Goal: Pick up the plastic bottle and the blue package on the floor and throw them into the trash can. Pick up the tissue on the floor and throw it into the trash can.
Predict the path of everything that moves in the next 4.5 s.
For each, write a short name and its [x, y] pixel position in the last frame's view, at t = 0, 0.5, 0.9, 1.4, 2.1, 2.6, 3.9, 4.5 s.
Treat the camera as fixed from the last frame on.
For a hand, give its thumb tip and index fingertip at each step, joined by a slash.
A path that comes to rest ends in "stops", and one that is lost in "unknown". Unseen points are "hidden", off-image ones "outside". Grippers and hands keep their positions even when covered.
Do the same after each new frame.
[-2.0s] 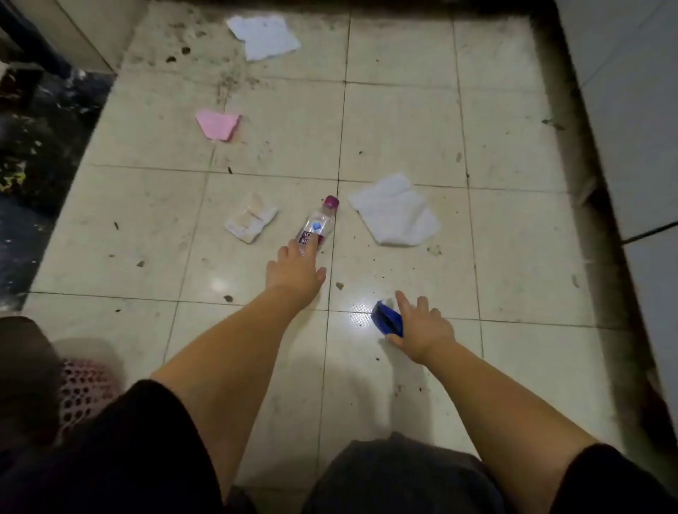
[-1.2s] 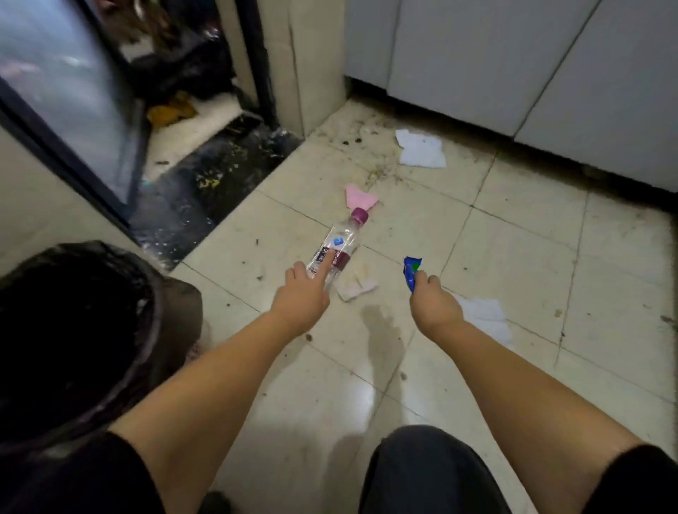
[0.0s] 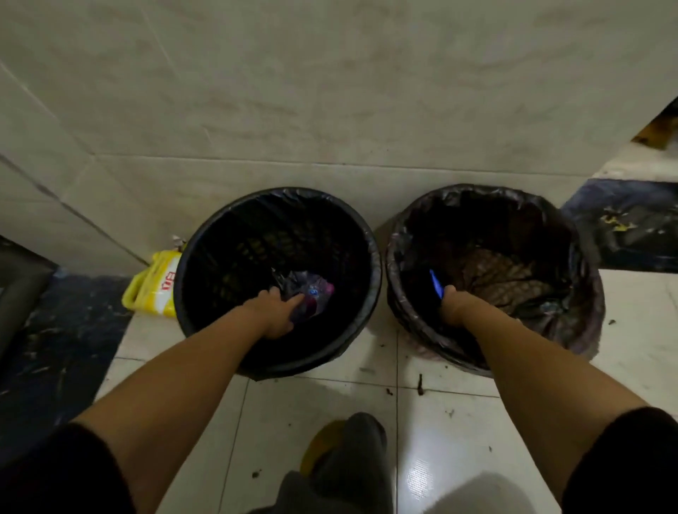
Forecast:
clear plastic bottle with purple cap: [302, 294] [295, 314] stops
small blue package: [436, 285] [452, 318] [452, 318] [452, 318] [452, 318] [452, 318] [452, 318] hidden
small stained tissue: outside outside outside outside outside outside [429, 309] hidden
large white tissue: outside outside outside outside outside outside [485, 313] hidden
left hand: [294, 320]/[303, 288] [302, 278]/[299, 240] [608, 287]/[610, 230] outside outside outside [450, 296]/[462, 283] outside
right hand: [442, 306]/[449, 292] [466, 274]/[482, 265] outside outside outside outside [498, 294]/[490, 272] outside

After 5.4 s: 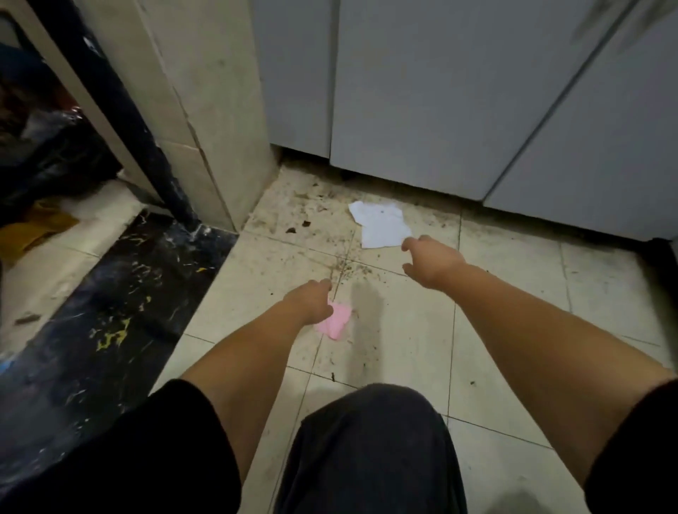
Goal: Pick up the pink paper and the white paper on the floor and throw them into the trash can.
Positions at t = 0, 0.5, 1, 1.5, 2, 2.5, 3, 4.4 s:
pink paper: [336, 319] [336, 319] [339, 310] [329, 299] [182, 401] hidden hidden hidden
torn white paper: [380, 224] [380, 224] [376, 218] [363, 241] [221, 237] hidden outside hidden
left hand: [329, 305]/[326, 286] [345, 272]/[337, 259] [342, 318]/[321, 306] [319, 301]/[312, 301] [190, 413]/[176, 410] unknown
right hand: [406, 260]/[405, 245] [399, 230]/[393, 216] [380, 240]/[369, 225] [368, 245]/[365, 244] [251, 252]/[244, 258] unknown

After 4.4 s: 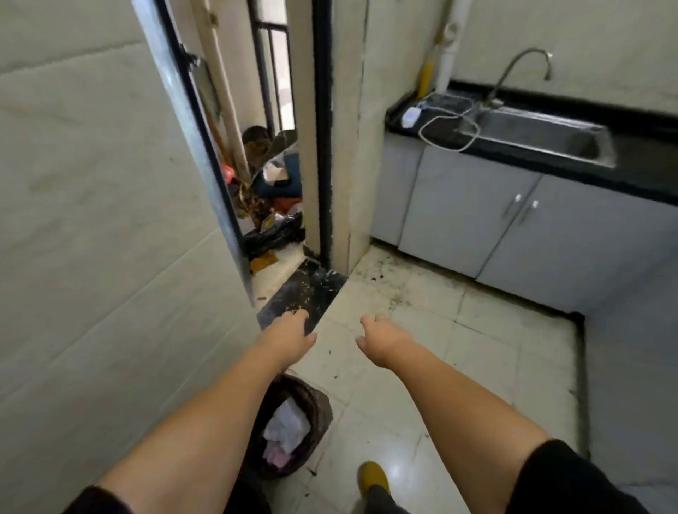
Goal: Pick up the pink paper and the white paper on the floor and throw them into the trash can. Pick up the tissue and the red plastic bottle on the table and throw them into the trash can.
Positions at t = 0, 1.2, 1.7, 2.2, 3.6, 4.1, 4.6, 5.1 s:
flat white tissue: hidden outside outside outside [298, 446] [282, 431] [293, 421] [282, 432]
red plastic bottle: hidden hidden hidden outside [413, 380] [336, 377] [323, 375] [223, 494]
left hand: [315, 333]/[306, 320] outside outside outside [317, 457]/[309, 447] [290, 443]/[286, 436] [298, 452]/[287, 433] outside

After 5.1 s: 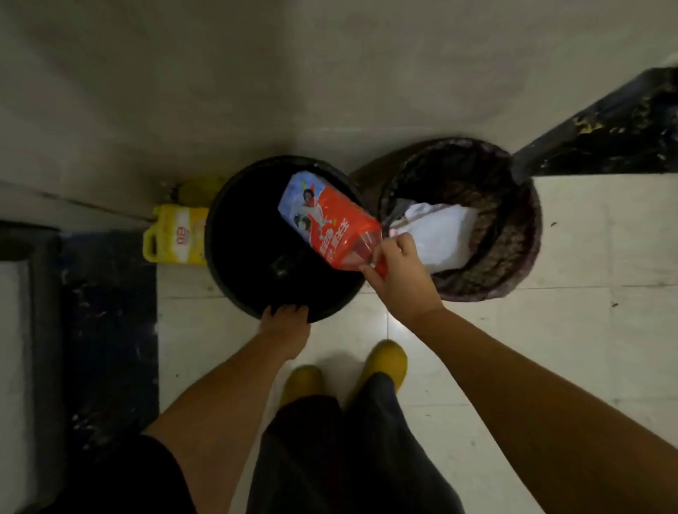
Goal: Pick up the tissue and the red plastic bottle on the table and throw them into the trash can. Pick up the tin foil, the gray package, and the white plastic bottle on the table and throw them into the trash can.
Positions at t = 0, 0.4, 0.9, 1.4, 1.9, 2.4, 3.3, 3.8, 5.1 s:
red plastic bottle: [331, 223] [288, 250] [294, 243] stops
left hand: [305, 323]/[303, 308] [299, 327]/[298, 310] [251, 301]/[248, 259] unknown
right hand: [363, 265]/[379, 260] [319, 276]/[326, 263] [357, 225]/[368, 212] unknown

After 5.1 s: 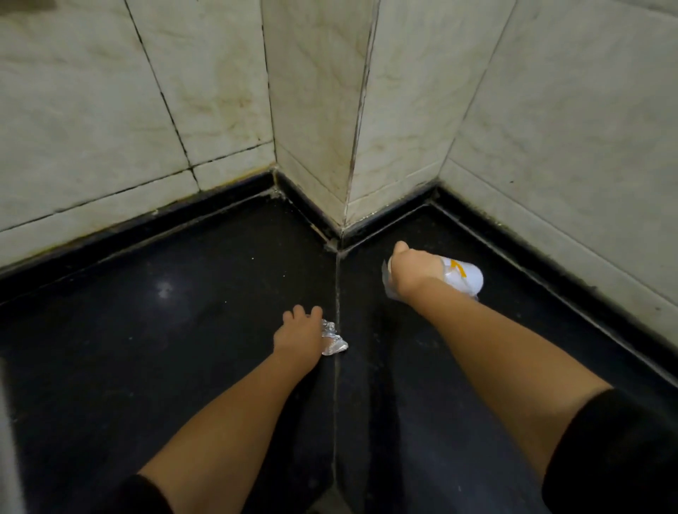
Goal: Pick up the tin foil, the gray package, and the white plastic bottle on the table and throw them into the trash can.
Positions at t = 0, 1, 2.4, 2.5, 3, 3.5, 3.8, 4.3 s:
crumpled tin foil: [331, 338] outside hidden hidden hidden hidden hidden hidden
gray translucent package: [391, 281] outside hidden hidden hidden hidden hidden hidden
white plastic bottle: [445, 274] outside hidden hidden hidden hidden hidden hidden
right hand: [393, 270]/[404, 257] outside unknown

